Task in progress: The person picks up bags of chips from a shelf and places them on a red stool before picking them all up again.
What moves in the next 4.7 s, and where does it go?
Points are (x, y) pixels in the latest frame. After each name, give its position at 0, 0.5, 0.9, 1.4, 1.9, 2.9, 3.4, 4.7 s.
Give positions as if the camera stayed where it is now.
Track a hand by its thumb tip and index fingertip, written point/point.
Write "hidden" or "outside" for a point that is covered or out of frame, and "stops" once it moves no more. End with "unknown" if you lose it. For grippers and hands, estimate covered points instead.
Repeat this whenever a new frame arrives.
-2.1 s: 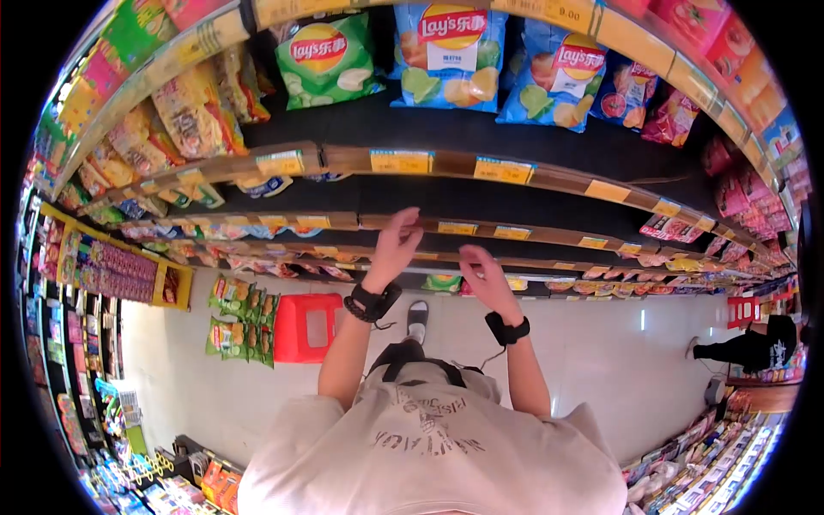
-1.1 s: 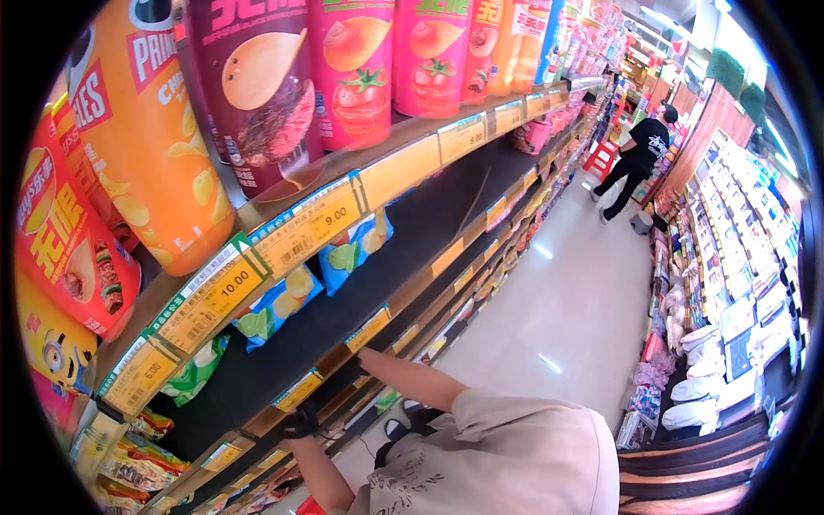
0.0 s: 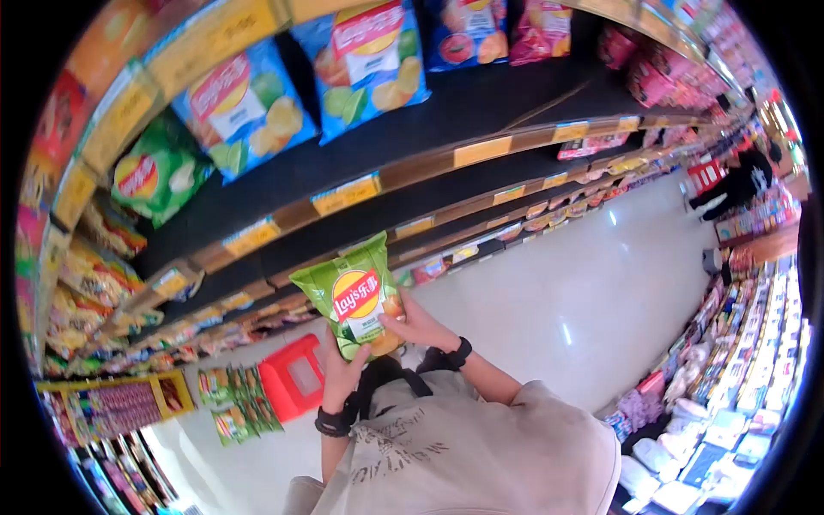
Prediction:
green Lay's cucumber chip bag: (354, 299) (303, 365) (260, 433) (251, 471) (247, 473) (206, 427) (212, 430) (215, 424)
left hand: (367, 347)/(339, 321) (324, 410)/(283, 391) (289, 463)/(264, 448) (273, 493)/(258, 485) (262, 491)/(256, 485) (223, 433)/(219, 436) stops
right hand: (381, 320)/(382, 289) (329, 382)/(323, 343) (280, 441)/(264, 416) (265, 470)/(252, 451) (253, 469)/(242, 454) (209, 426)/(201, 408) (214, 428)/(205, 413) (201, 392)/(199, 376)

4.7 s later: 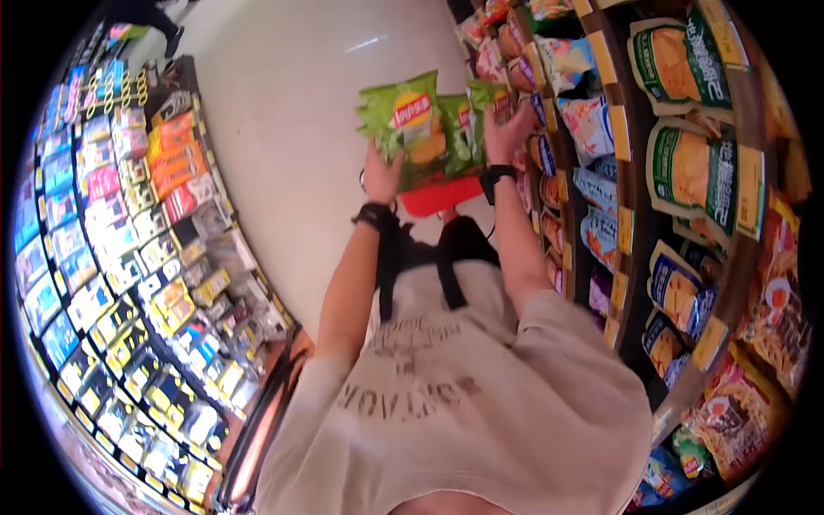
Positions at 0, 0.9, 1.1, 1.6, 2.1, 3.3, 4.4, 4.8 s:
green Lay's cucumber chip bag: (406, 125) (397, 146) (370, 172) (350, 199) (353, 203) stops
green Lay's cucumber chip bag: (491, 113) (457, 122) (456, 121) (465, 114) (459, 114) (465, 113) (443, 121) (442, 120)
left hand: (402, 154)/(373, 138) (384, 185)/(380, 181) (364, 216)/(362, 212) (352, 240)/(350, 238) (356, 244)/(353, 241) stops
right hand: (473, 116)/(495, 105) (458, 121)/(476, 108) (474, 117)/(485, 105) (452, 140)/(478, 111) (450, 139)/(469, 110) (465, 133)/(472, 111) (443, 152)/(447, 126) (447, 119)/(464, 97)

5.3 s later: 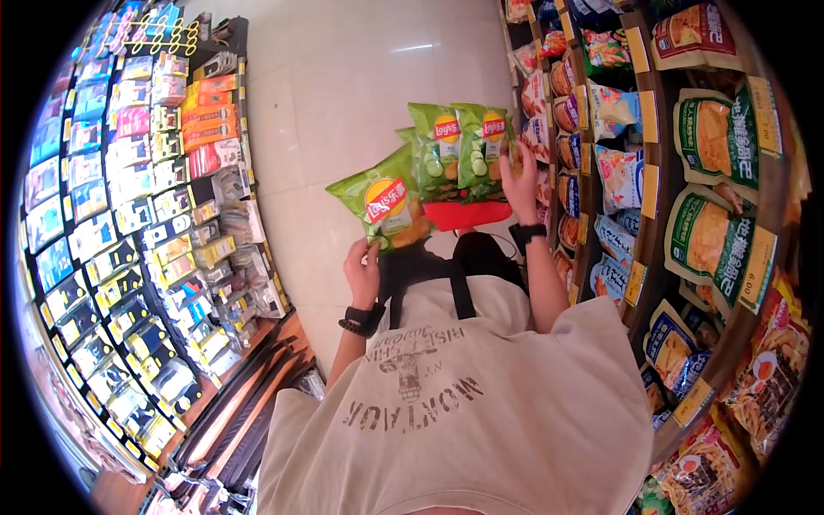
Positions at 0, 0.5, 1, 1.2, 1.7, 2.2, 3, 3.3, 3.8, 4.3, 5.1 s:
green Lay's cucumber chip bag: (385, 203) (439, 236) (461, 348) (489, 383) (557, 443) (576, 474) hidden hidden hidden hidden (622, 442)
left hand: (377, 246)/(374, 242) (407, 276)/(398, 246) (432, 337)/(424, 305) (454, 368)/(459, 337) (539, 427)/(553, 409) (593, 459)/(596, 447) (628, 421)/(633, 419) (628, 416)/(633, 413) (597, 447)/(609, 445) (515, 413)/(528, 407) (394, 380)/(399, 368)
right hand: (501, 159)/(516, 142) (460, 278)/(481, 220) (454, 383)/(499, 352) (474, 402)/(521, 379) (532, 446)/(559, 438) (576, 472)/(586, 466) (619, 444)/(624, 439) (620, 441)/(626, 437) (618, 438)/(626, 435) (553, 448)/(559, 443) (438, 399)/(440, 386)

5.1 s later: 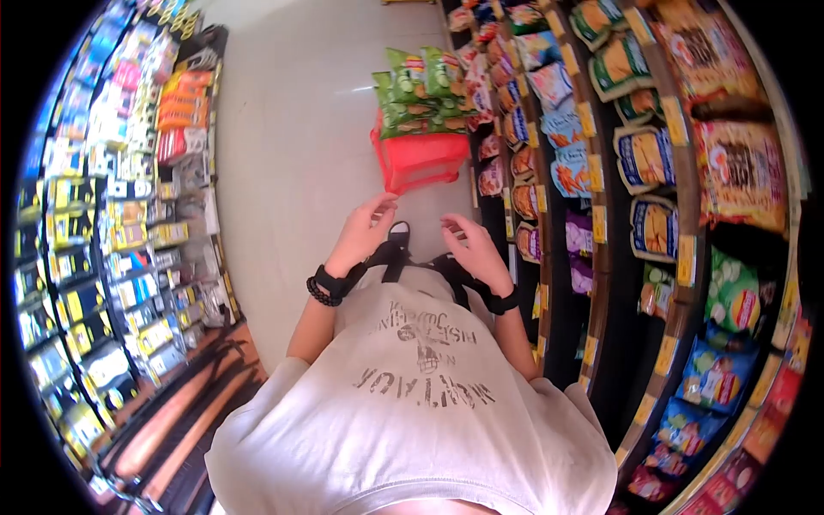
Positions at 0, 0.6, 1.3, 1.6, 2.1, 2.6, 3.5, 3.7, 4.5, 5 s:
green Lay's cucumber chip bag: (442, 73) (442, 73) (444, 72) (442, 85) (448, 83) (431, 86) (497, 175) (532, 208) (629, 322) hidden
left hand: (391, 212)/(397, 198) (369, 196)/(370, 184) (436, 78)/(431, 75) (438, 77)/(423, 72) (442, 77)/(431, 70) (413, 88)/(406, 78) (484, 167)/(480, 137) (524, 200)/(524, 169) (646, 314)/(653, 299) (639, 292)/(646, 280)
right hand: (447, 233)/(445, 221) (426, 178)/(425, 172) (466, 79)/(467, 82) (461, 74)/(465, 80) (465, 73)/(463, 80) (451, 79)/(452, 73) (506, 193)/(530, 179) (538, 227)/(562, 219) (642, 340)/(644, 331) (643, 325)/(652, 323)

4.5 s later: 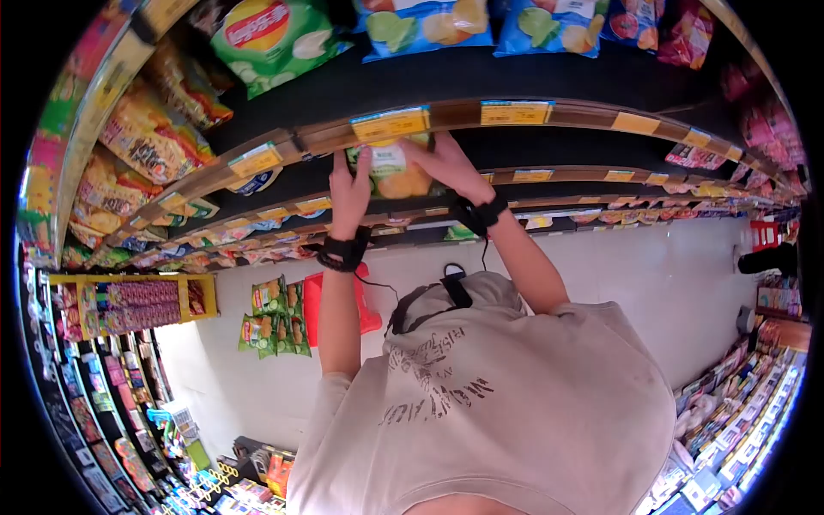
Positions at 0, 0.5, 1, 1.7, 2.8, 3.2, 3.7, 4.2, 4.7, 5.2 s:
green Lay's cucumber chip bag: (393, 165) hidden hidden (388, 124) stops
green Lay's cucumber chip bag: (254, 332) (254, 332) (254, 332) (254, 332) (254, 332) (254, 332) (254, 332) (257, 332) (245, 341) (243, 349)
left hand: (367, 151)/(354, 139) (383, 126)/(371, 115) (383, 130)/(362, 120) (351, 263)/(320, 248) (314, 418)/(308, 416) (286, 390)/(281, 389) (264, 348)/(261, 352) (262, 335)/(263, 349) (255, 350)/(253, 356) (252, 362)/(247, 363)
right hand: (401, 150)/(402, 136) (415, 117)/(416, 97) (423, 105)/(428, 84) (408, 169)/(404, 157) (294, 375)/(292, 372) (267, 352)/(267, 351) (255, 323)/(256, 320) (259, 319)/(264, 312) (241, 327)/(248, 323) (252, 344)/(250, 336)

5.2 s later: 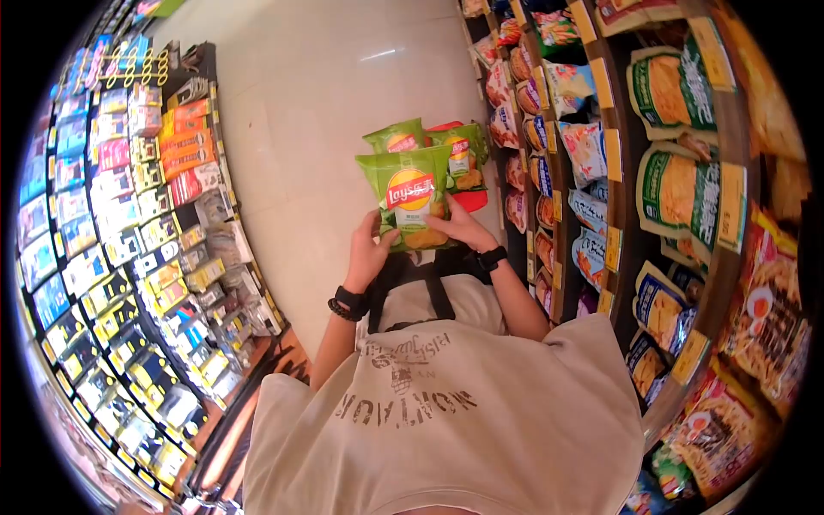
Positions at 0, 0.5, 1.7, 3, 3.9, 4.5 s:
green Lay's cucumber chip bag: (409, 197) (414, 250) (558, 437) hidden (614, 420) (614, 420)
left hand: (398, 232)/(388, 210) (398, 258)/(371, 220) (554, 452)/(564, 440) (623, 416)/(628, 406) (507, 429)/(519, 420) (445, 398)/(455, 385)
right hand: (426, 217)/(429, 188) (429, 297)/(448, 249) (542, 459)/(557, 451) (606, 440)/(615, 441) (533, 438)/(538, 434) (477, 404)/(483, 394)

